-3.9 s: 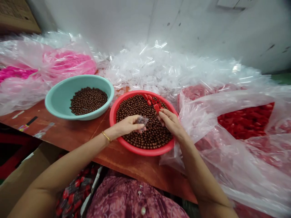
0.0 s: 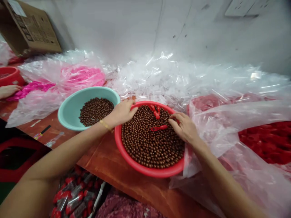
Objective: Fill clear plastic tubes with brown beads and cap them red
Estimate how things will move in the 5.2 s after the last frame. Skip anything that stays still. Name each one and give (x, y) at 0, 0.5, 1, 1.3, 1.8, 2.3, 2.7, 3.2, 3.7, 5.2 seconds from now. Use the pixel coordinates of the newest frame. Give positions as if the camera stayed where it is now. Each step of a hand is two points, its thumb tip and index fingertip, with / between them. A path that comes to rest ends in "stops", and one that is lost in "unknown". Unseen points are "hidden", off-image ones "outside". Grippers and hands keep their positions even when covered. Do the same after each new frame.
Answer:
bunch of clear plastic tubes: hidden hidden hidden (151, 110) (143, 123) (142, 120) (141, 117) stops
clear plastic tube: hidden hidden hidden hidden hidden hidden (136, 127) (142, 133) (147, 139) hidden
red cap: hidden hidden hidden hidden hidden hidden (157, 120) (167, 121) stops
right hand: (170, 118)/(168, 118) (161, 91)/(167, 95) (158, 86)/(155, 89) (146, 96)/(146, 95) (152, 125)/(151, 125) (145, 129)/(144, 126) (157, 124)/(157, 123) (166, 126)/(166, 129) (168, 127)/(167, 129) (170, 128)/(167, 128)

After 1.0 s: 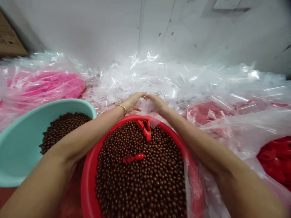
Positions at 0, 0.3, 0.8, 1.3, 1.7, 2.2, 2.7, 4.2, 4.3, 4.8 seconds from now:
bunch of clear plastic tubes: hidden (139, 128) (128, 151) (127, 144) (126, 140) stops
clear plastic tube: hidden hidden hidden hidden (116, 164) (126, 171) (135, 178) hidden hidden (139, 191)
red cap: hidden hidden hidden hidden (146, 145) (159, 150) (162, 149) (162, 150) (162, 150) (161, 152)
right hand: (145, 95)/(142, 99) (129, 112)/(130, 109) (140, 155)/(140, 153) (132, 160)/(131, 152) (147, 154)/(147, 149) (160, 159)/(160, 161) (162, 159)/(161, 162) (165, 160)/(161, 159) (164, 160)/(161, 160) (163, 160)/(165, 163)

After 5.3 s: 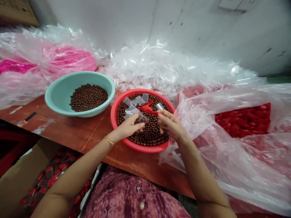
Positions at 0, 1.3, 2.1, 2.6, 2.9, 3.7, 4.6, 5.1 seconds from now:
clear plastic tube: (142, 120) (138, 115) (137, 120) (143, 127) (143, 131) hidden hidden hidden
red cap: (155, 113) (148, 111) (140, 115) (147, 126) (147, 129) hidden hidden hidden
red cap: hidden hidden hidden hidden hidden (146, 107) (161, 105) (166, 103)
left hand: (147, 125)/(145, 121) (140, 121)/(140, 116) (143, 125)/(140, 122) (145, 134)/(142, 133) (144, 137)/(143, 134) unknown
right hand: (157, 115)/(155, 115) (148, 111)/(146, 115) (144, 123)/(137, 109) (155, 108)/(143, 115) (145, 103)/(135, 102) (149, 109)/(149, 107) (160, 109)/(161, 108) (165, 105)/(166, 106)

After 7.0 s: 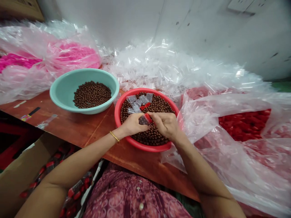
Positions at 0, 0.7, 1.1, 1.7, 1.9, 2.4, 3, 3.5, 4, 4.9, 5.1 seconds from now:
clear plastic tube: (144, 121) (142, 127) hidden hidden hidden hidden hidden hidden hidden hidden hidden
red cap: (148, 117) (148, 126) hidden hidden hidden hidden hidden hidden hidden hidden hidden
clear plastic tube: hidden hidden (150, 124) (141, 129) (145, 129) (147, 123) (149, 114) (147, 118) (147, 117) (147, 123) (148, 123)
red cap: (145, 106) (145, 106) (145, 106) (152, 107) (166, 105) (169, 103) (166, 107) (156, 116) (159, 114) (150, 117) (153, 115)
left hand: (150, 127)/(145, 125) (142, 130)/(139, 129) unknown
right hand: (151, 115)/(145, 117) (158, 103)/(142, 104) (157, 122)/(150, 117) (156, 109)/(154, 110) (163, 108)/(162, 111) (167, 106)/(166, 107) (168, 106)/(165, 110) (152, 119)/(152, 115) (158, 112)/(154, 113) (152, 118)/(147, 112) (154, 117)/(149, 111)

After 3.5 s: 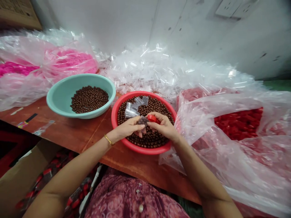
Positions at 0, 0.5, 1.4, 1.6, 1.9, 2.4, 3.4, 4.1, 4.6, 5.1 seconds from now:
red cap: (152, 118) (154, 116) (145, 120) (148, 118) (146, 119) (143, 120) hidden hidden hidden hidden
bunch of red caps: hidden hidden hidden hidden hidden hidden hidden hidden (233, 111) (158, 106)
left hand: (148, 127)/(146, 126) (147, 124)/(144, 125) (146, 130)/(145, 129) (147, 131)/(145, 128) (146, 131)/(143, 128) (144, 129)/(140, 129) unknown
right hand: (147, 122)/(147, 118) (153, 115)/(150, 115) (148, 121)/(143, 115) (150, 119)/(145, 114) (148, 122)/(144, 114) (145, 125)/(141, 116) (192, 103)/(183, 102) unknown

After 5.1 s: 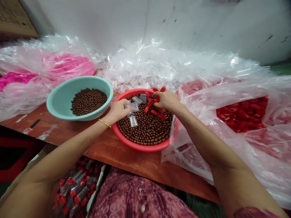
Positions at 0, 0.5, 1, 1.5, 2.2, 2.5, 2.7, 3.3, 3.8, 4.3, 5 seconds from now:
clear plastic tube: (133, 121) (133, 121) (133, 121) (134, 129) (152, 121) (151, 117) (146, 122) (154, 119) (145, 124) (137, 116) (140, 121)
red cap: hidden hidden hidden hidden (168, 100) (166, 103) (169, 107) (162, 114) (154, 116) (152, 124) (148, 113)
left hand: (131, 108)/(130, 108) (138, 108)/(137, 108) (136, 113)/(143, 105) (132, 130)/(131, 132) (150, 125)/(150, 123) (152, 124)/(153, 117) (146, 127)/(147, 123) (155, 123)/(155, 119) (148, 125)/(148, 122) (142, 122)/(140, 114) (145, 126)/(146, 120)
right hand: (155, 104)/(154, 95) (140, 110)/(140, 112) (142, 112)/(142, 114) (140, 120)/(139, 120) (165, 102)/(164, 104) (162, 105)/(162, 107) (165, 109)/(166, 113) (167, 117)/(167, 117) (159, 119)/(156, 123) (156, 127)/(157, 127) (145, 118)/(154, 119)

